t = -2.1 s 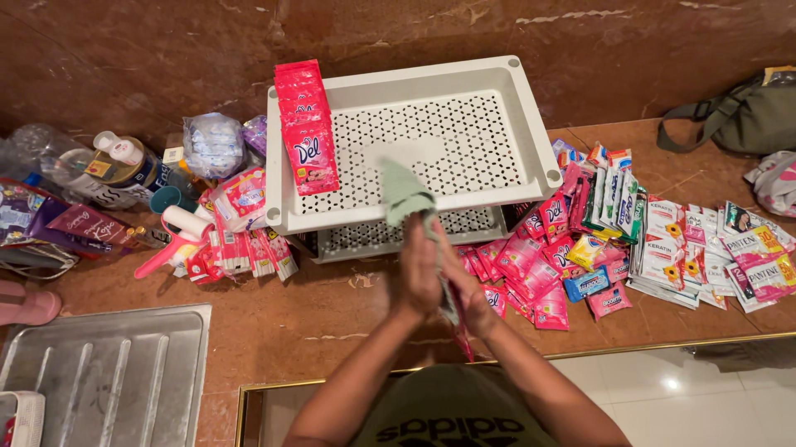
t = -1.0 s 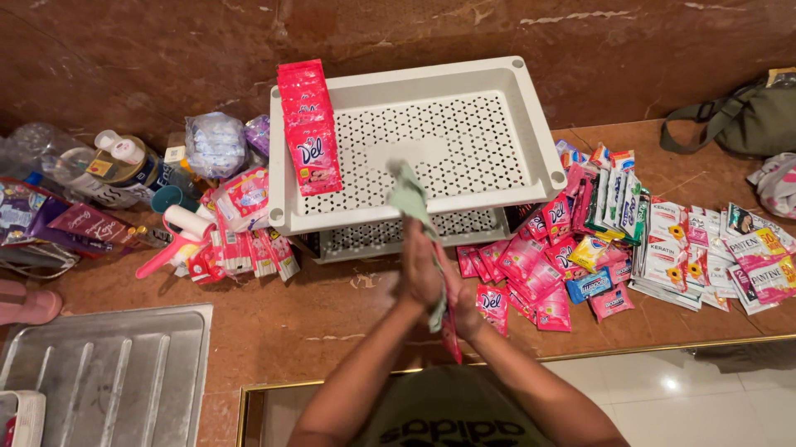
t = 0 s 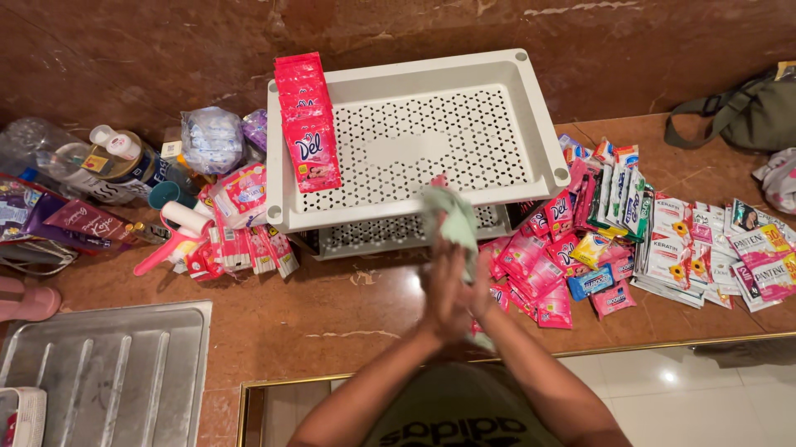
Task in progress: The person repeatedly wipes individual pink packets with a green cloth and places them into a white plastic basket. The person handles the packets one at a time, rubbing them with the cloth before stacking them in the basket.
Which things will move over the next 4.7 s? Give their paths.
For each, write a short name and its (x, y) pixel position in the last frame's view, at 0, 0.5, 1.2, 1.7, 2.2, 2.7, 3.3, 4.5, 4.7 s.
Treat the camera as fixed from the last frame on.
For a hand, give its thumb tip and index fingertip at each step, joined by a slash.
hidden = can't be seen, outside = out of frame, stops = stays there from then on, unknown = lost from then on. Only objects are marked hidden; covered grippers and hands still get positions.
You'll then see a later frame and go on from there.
light green cloth: (459, 242) (474, 265) (437, 232) (460, 262) (461, 258) (450, 245) (454, 246) (465, 258) (449, 246)
pink Del packet: (453, 223) (475, 209) (454, 254) (459, 215) (463, 207) (455, 216) (457, 211) (468, 206) (450, 214)
left hand: (462, 279)/(454, 225) (474, 295)/(467, 235) (445, 260)/(437, 210) (461, 289)/(459, 237) (449, 271)/(455, 230) (445, 269)/(447, 233) (450, 266)/(454, 230) (461, 285)/(460, 238) (448, 272)/(446, 228)
right hand: (493, 258)/(447, 214) (514, 238)/(467, 203) (485, 255)/(437, 220) (496, 246)/(461, 191) (494, 235)/(462, 190) (486, 249)/(457, 200) (494, 237)/(454, 206) (499, 235)/(464, 198) (486, 243)/(448, 212)

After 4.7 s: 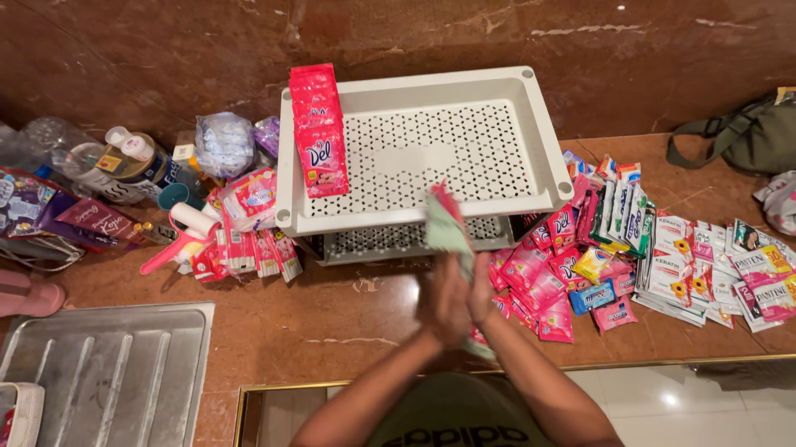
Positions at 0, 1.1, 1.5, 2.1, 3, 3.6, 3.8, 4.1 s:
light green cloth: (454, 252) (469, 267) (432, 235) (407, 231) (460, 256) (460, 249) (448, 248) (423, 227)
pink Del packet: (455, 221) (472, 214) (450, 255) (443, 288) (478, 219) (475, 226) (455, 225) (447, 263)
left hand: (453, 277)/(451, 235) (464, 289)/(460, 244) (432, 260)/(429, 219) (387, 224)/(402, 207) (460, 296)/(477, 262) (453, 273)/(454, 240) (454, 277)/(453, 240) (438, 257)/(431, 215)
right hand: (490, 250)/(453, 219) (500, 244)/(467, 199) (469, 263)/(446, 213) (444, 283)/(428, 249) (483, 245)/(492, 189) (493, 249)/(475, 193) (491, 249)/(458, 195) (485, 271)/(445, 210)

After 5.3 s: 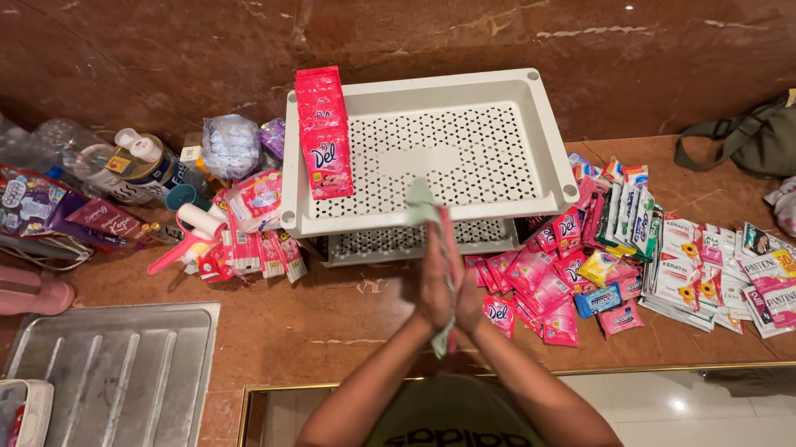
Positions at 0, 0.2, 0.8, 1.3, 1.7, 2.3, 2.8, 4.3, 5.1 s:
light green cloth: (433, 236) (465, 266) (466, 264) (439, 253) (413, 236) (414, 239) (415, 238) (398, 261) (368, 252)
pink Del packet: (450, 261) (472, 223) (475, 215) (452, 244) (433, 288) (437, 288) (431, 279) (415, 209) (358, 237)
left hand: (436, 261)/(431, 215) (465, 294)/(457, 243) (457, 284)/(455, 242) (436, 266)/(437, 234) (408, 249)/(423, 221) (403, 246)/(434, 234) (393, 250)/(426, 221) (401, 297)/(397, 242) (364, 254)/(377, 222)
right hand: (478, 269)/(449, 211) (502, 244)/(471, 188) (502, 237)/(473, 188) (471, 265)/(454, 207) (451, 295)/(430, 234) (442, 283)/(424, 231) (432, 287)/(425, 227) (442, 219)/(410, 193) (372, 249)/(368, 200)

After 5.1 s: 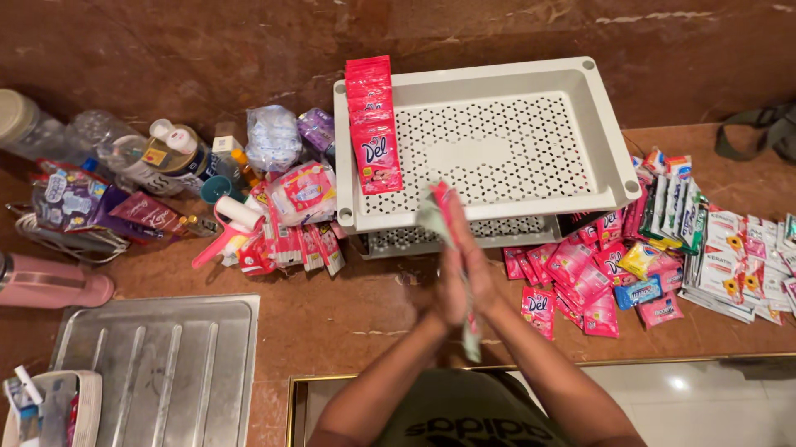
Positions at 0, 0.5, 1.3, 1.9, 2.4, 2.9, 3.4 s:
light green cloth: (448, 248) (449, 267) (434, 249) (470, 272) (466, 258) (457, 242) (432, 234)
pink Del packet: (453, 236) (437, 235) (471, 229) (469, 203) (466, 197) (458, 219) (448, 267)
left hand: (448, 251)/(453, 218) (430, 233)/(456, 218) (432, 257)/(438, 226) (468, 284)/(480, 245) (466, 287)/(467, 256) (447, 269)/(447, 222) (436, 245)/(425, 207)
right hand: (476, 250)/(455, 197) (454, 253)/(436, 207) (487, 246)/(472, 235) (472, 238)/(483, 185) (473, 233)/(467, 192) (487, 248)/(455, 209) (468, 260)/(437, 228)

